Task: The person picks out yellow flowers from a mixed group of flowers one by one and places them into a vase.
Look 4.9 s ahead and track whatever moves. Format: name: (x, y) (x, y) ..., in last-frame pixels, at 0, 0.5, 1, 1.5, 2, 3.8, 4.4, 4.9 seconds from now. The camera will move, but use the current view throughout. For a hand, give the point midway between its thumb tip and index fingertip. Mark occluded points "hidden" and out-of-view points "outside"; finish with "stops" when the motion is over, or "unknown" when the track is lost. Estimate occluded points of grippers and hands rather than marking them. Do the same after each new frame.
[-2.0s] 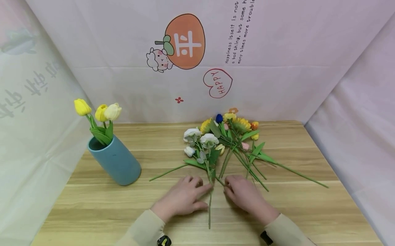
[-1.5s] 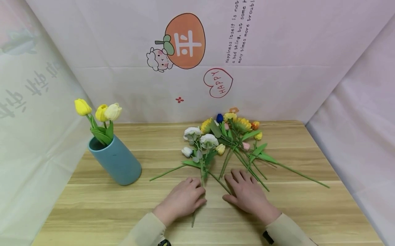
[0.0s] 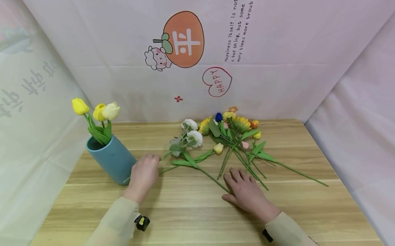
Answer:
white tulip: (197, 167) (197, 167) (198, 167) (207, 154) hidden (279, 143) stops
pale yellow tulip: (196, 161) (196, 161) (196, 161) (196, 161) (194, 161) hidden (184, 165) (188, 158)
left hand: (160, 163) (157, 160) (157, 164) (170, 163) (184, 164) unknown
right hand: (227, 185) (227, 186) (234, 188) (245, 178) unknown

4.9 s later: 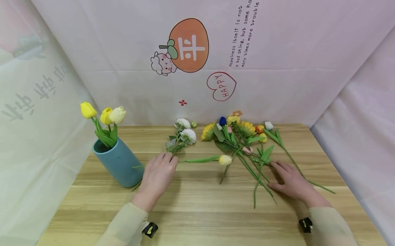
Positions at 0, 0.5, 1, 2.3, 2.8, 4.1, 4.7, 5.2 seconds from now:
pale yellow tulip: (192, 161) (191, 151) (179, 136) (121, 121) (115, 127) (112, 135) stops
sunflower with broad leaves: (225, 142) (225, 142) (225, 142) (225, 142) (225, 142) (222, 143) (215, 146) (213, 147)
left hand: (176, 162) (173, 151) (156, 137) (117, 136) (114, 143) (177, 179) (179, 184) (179, 184)

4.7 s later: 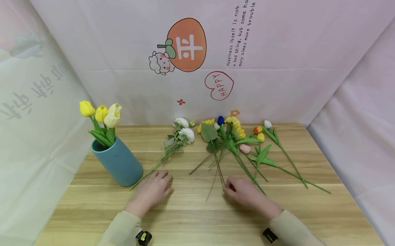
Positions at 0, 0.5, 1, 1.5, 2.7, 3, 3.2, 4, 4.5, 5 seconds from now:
sunflower with broad leaves: (213, 145) (211, 145) (211, 145) (211, 145) (204, 143) (202, 143) (199, 141) (195, 143) stops
left hand: (177, 182) (178, 183) (194, 180) (225, 194) (199, 179) (188, 175) (182, 170) (174, 180) (176, 181) (175, 165)
right hand: (230, 190) (222, 195) (235, 183) (242, 178) unknown

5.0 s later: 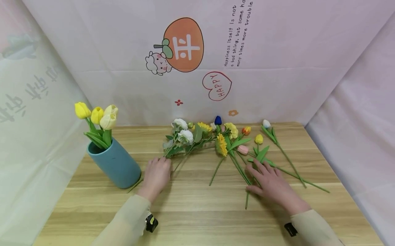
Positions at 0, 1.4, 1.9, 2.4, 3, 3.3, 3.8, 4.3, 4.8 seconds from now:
sunflower with broad leaves: (194, 145) (194, 145) (198, 144) (199, 138) (201, 147) (203, 148) (205, 151) stops
sunflower with thin stem: (211, 146) (211, 146) (211, 146) (211, 146) (211, 146) (219, 158) (226, 160) (228, 158) (229, 159)
yellow carnation: (218, 136) (218, 136) (218, 136) (218, 136) (218, 136) (218, 136) (227, 147) stops
left hand: (173, 167) (187, 166) (186, 166) (186, 165) (186, 172) (187, 174) (186, 175) (186, 172) (188, 171)
right hand: (251, 177) (218, 173) (203, 178) (204, 170) (212, 163) (212, 164) (222, 163) (224, 161) (225, 160)

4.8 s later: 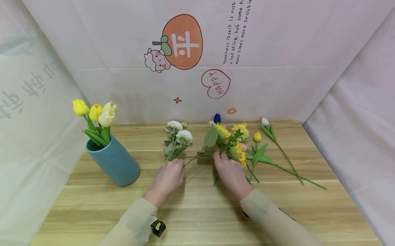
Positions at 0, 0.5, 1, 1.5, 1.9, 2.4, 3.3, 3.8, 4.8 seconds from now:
sunflower with broad leaves: (205, 147) (205, 146) (203, 144) (204, 142) (200, 139) (202, 140) (205, 138) (208, 138) (213, 141)
sunflower with thin stem: (229, 154) (229, 153) (227, 151) (228, 150) (224, 149) (227, 150) (231, 148) (232, 142) (236, 143)
left hand: (187, 169) (188, 170) (190, 168) (192, 167) (191, 166) (195, 166) (196, 166) (200, 166) (205, 168)
right hand: (224, 158) (223, 158) (221, 155) (222, 153) (224, 154) (217, 157) (221, 152) (223, 146) (225, 147)

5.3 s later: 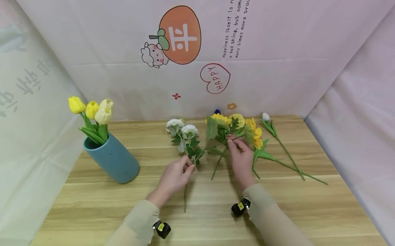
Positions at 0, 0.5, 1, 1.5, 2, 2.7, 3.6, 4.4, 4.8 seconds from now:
sunflower with broad leaves: (207, 139) (198, 131) (189, 125) (197, 131) (195, 123) (163, 107) (121, 110) (111, 118) (110, 120)
sunflower with thin stem: (243, 137) (252, 139) (242, 147) (242, 154) stops
left hand: (196, 168) (183, 158) (168, 153) (165, 144) (153, 133) (128, 128) (109, 138) (109, 137) (133, 144)
right hand: (232, 140) (242, 142) (240, 155) (239, 172) (236, 180) stops

